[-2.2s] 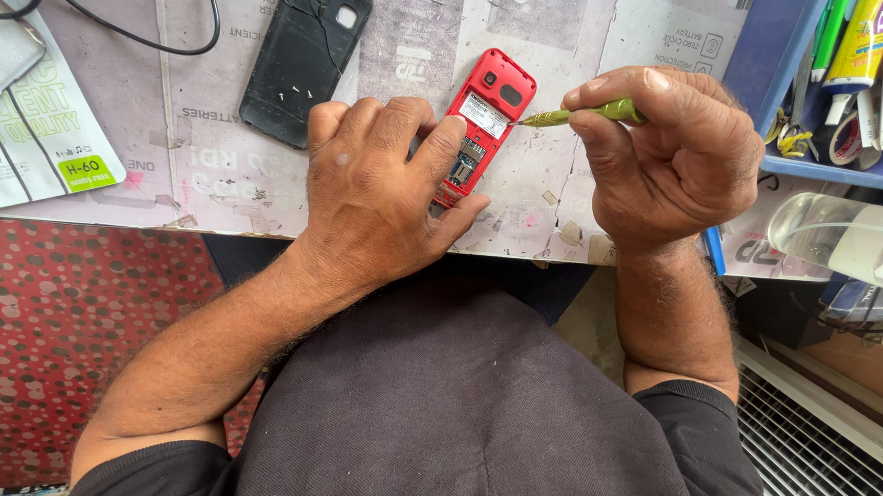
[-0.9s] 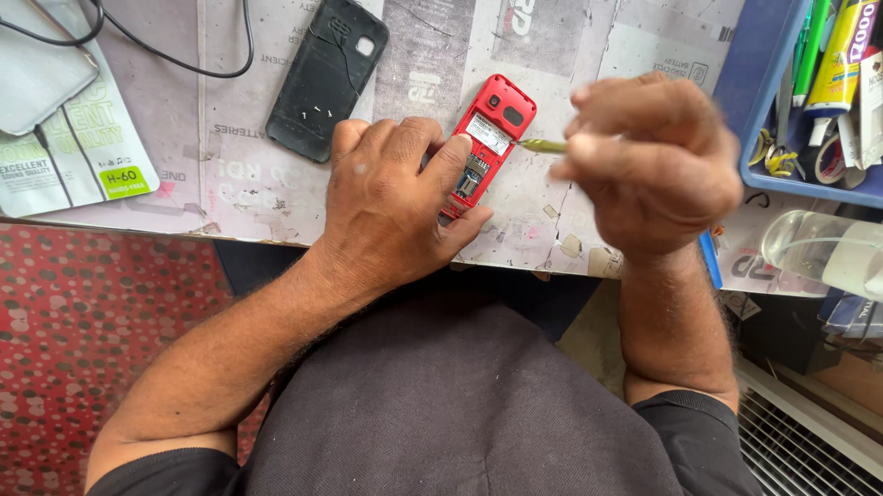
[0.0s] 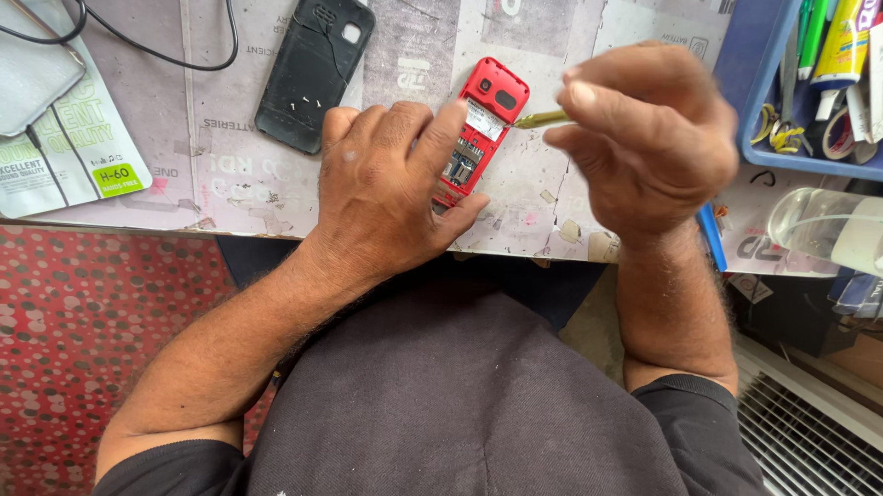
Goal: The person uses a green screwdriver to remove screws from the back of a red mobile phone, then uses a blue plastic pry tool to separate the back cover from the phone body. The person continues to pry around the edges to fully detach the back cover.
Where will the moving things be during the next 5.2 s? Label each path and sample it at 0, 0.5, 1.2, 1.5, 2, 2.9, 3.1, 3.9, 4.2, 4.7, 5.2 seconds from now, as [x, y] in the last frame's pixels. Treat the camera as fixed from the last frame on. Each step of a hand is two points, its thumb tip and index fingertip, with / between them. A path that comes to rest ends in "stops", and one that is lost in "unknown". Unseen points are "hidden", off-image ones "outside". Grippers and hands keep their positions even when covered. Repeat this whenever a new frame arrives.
red mobile phone: [476, 138] [472, 127] [475, 117] [477, 115] [477, 118] [484, 109] [484, 109] [479, 113] stops
green screwdriver: [555, 117] [559, 103] [562, 92] [556, 92] [571, 87] [578, 84] [597, 74] [511, 67] [510, 64] [483, 75] [479, 79]
left hand: [482, 204]/[461, 106] [488, 204]/[449, 58] [493, 205]/[452, 51] [485, 198]/[457, 42] [481, 197]/[458, 52] [503, 113]/[480, 101] [441, 99]/[425, 115] [496, 183]/[446, 95] [495, 180]/[446, 106] stops
right hand: [547, 125]/[572, 85] [547, 121]/[577, 76] [557, 115]/[593, 76] [552, 117]/[580, 76] [557, 103]/[588, 57] [601, 86]/[640, 41] [621, 78]/[679, 23] [506, 69]/[544, 10] [512, 62]/[547, 7] [469, 85]/[503, 39] [470, 113]/[486, 54]

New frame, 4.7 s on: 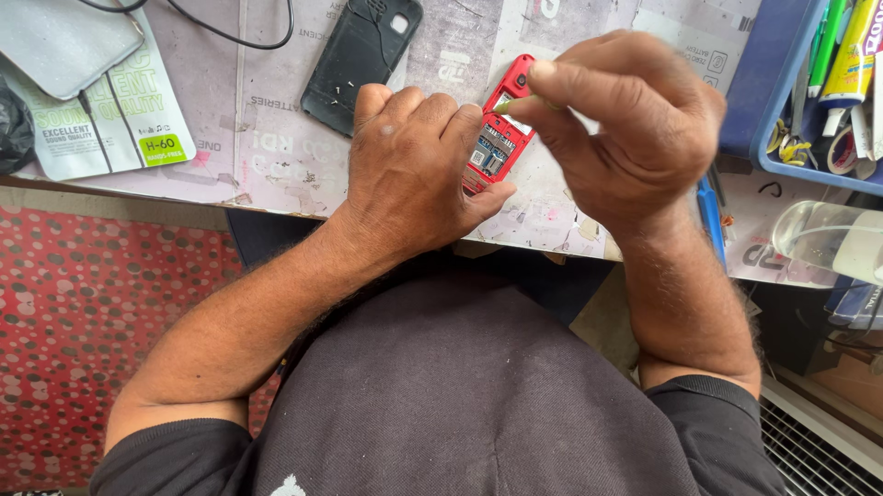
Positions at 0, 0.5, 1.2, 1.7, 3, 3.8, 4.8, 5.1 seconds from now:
red mobile phone: [501, 132] [501, 132] [497, 130] [497, 130] [496, 128] [497, 124] [509, 115] [509, 115]
green screwdriver: [521, 102] [518, 105] [514, 99] [510, 102] [518, 99] [515, 96] [623, 83] [595, 106]
left hand: [511, 189]/[473, 131] [512, 186]/[474, 125] [508, 187]/[472, 120] [507, 187]/[468, 126] [508, 184]/[469, 126] [507, 179]/[468, 125] [337, 56]/[335, 45] [477, 171]/[456, 96]
right hand: [506, 109]/[543, 75] [505, 133]/[527, 86] [508, 111]/[524, 67] [504, 124]/[517, 84] [511, 103]/[517, 76] [501, 113]/[523, 64] [652, 86]/[718, 29] [595, 111]/[655, 68]

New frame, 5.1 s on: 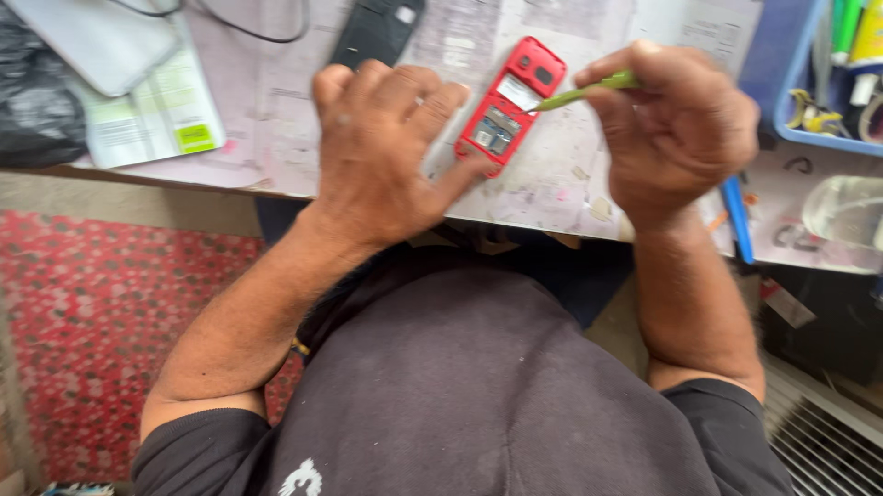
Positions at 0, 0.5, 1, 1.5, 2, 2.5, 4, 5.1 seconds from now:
red mobile phone: [510, 107] [512, 114] [513, 113] [512, 112] [511, 114] [504, 119] [496, 115] [497, 126]
green screwdriver: [588, 91] [596, 100] [589, 101] [582, 102] [558, 121] [559, 123] [550, 117] [547, 131]
left hand: [481, 163]/[456, 91] [514, 183]/[492, 102] [516, 186]/[493, 103] [516, 187]/[494, 103] [513, 181]/[493, 103] [503, 183]/[490, 109] [494, 182]/[482, 102] [495, 194]/[480, 116]

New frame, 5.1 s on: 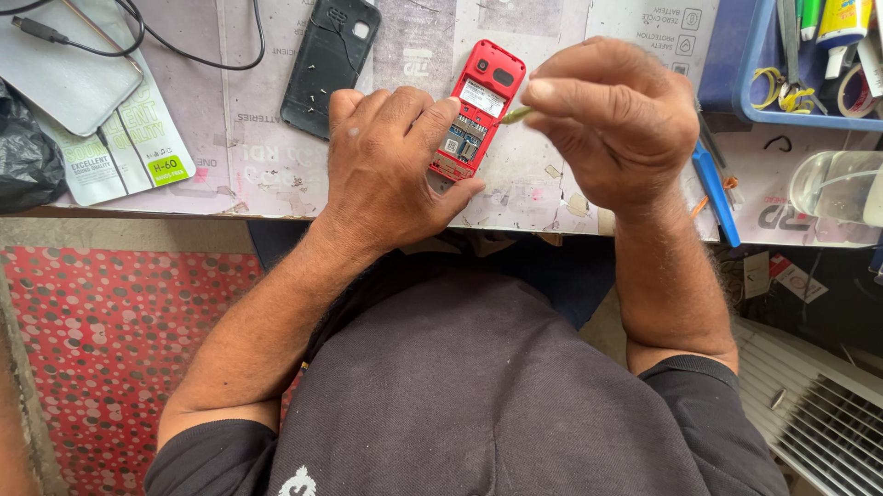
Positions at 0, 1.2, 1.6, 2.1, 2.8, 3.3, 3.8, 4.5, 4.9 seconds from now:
red mobile phone: [475, 114] [476, 116] [479, 112] [479, 112] [494, 99] [497, 123] [474, 165] [469, 141] [469, 140]
green screwdriver: [521, 113] [537, 103] [525, 109] [587, 76] [582, 105] [637, 116] [598, 117] [560, 80] [561, 75]
left hand: [481, 186]/[455, 105] [488, 186]/[460, 106] [490, 130]/[475, 121] [363, 120]/[341, 75] [484, 179]/[477, 135] [486, 158]/[520, 119] [486, 204]/[491, 140] [494, 186]/[484, 115] [497, 184]/[483, 113]
right hand: [520, 122]/[531, 86] [545, 104]/[554, 60] [548, 114]/[556, 76] [611, 73]/[655, 14] [591, 113]/[649, 52] [644, 121]/[716, 72] [595, 136]/[657, 77] [557, 94]/[607, 32] [560, 92]/[610, 22]

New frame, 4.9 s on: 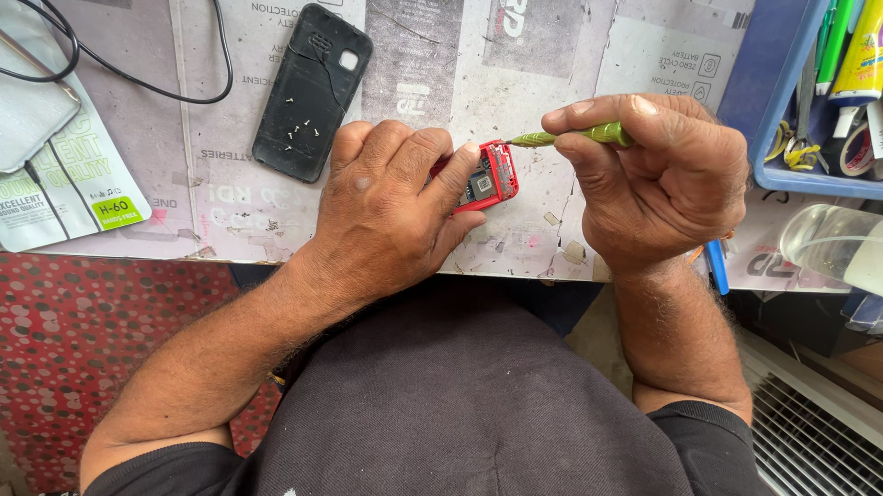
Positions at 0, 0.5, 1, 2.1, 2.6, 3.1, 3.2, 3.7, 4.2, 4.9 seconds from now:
green screwdriver: [568, 136] [569, 136] [560, 130] [521, 152] [534, 150] [512, 134] [517, 133] [520, 127] [511, 131] [511, 133]
left hand: [486, 225]/[475, 152] [487, 224]/[476, 151] [487, 224]/[475, 149] [486, 225]/[476, 148] [484, 219]/[473, 148] [477, 206]/[462, 134] stops
right hand: [564, 149]/[632, 92] [563, 150]/[632, 92] [552, 133]/[618, 90] [518, 172]/[541, 143] [521, 190]/[549, 145] [510, 145]/[522, 106] [511, 137]/[522, 104] [517, 130]/[529, 100] [515, 132]/[519, 111] [505, 146]/[522, 108]

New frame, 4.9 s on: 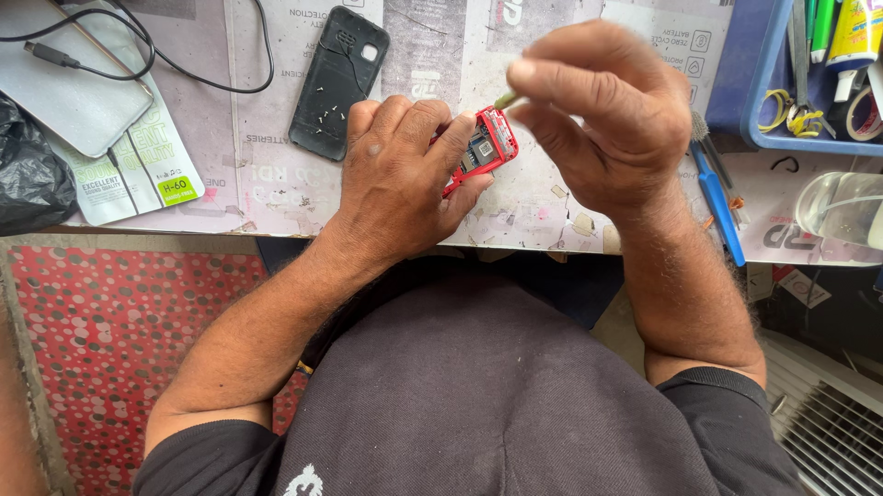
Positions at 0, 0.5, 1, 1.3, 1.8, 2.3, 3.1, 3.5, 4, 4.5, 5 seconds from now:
green screwdriver: [509, 99] [516, 95] [543, 83] [512, 106] [582, 81] [590, 118] [565, 121] [541, 136] stops
left hand: [489, 184]/[473, 119] [490, 184]/[475, 117] [489, 177]/[468, 115] [481, 132]/[463, 119] [343, 107]/[326, 67] [480, 187]/[476, 129] [471, 175]/[456, 130] [467, 175]/[455, 129] [471, 169]/[459, 125] [474, 170]/[461, 122] [476, 170]/[464, 113]
right hand: [506, 113]/[516, 75] [515, 88]/[520, 62] [546, 76]/[565, 38] [526, 106]/[550, 60] [609, 83]/[658, 30] [595, 123]/[650, 79] [565, 129]/[615, 91] [527, 175]/[557, 128] [527, 161]/[551, 130] [527, 159]/[545, 121] [533, 155]/[551, 123]

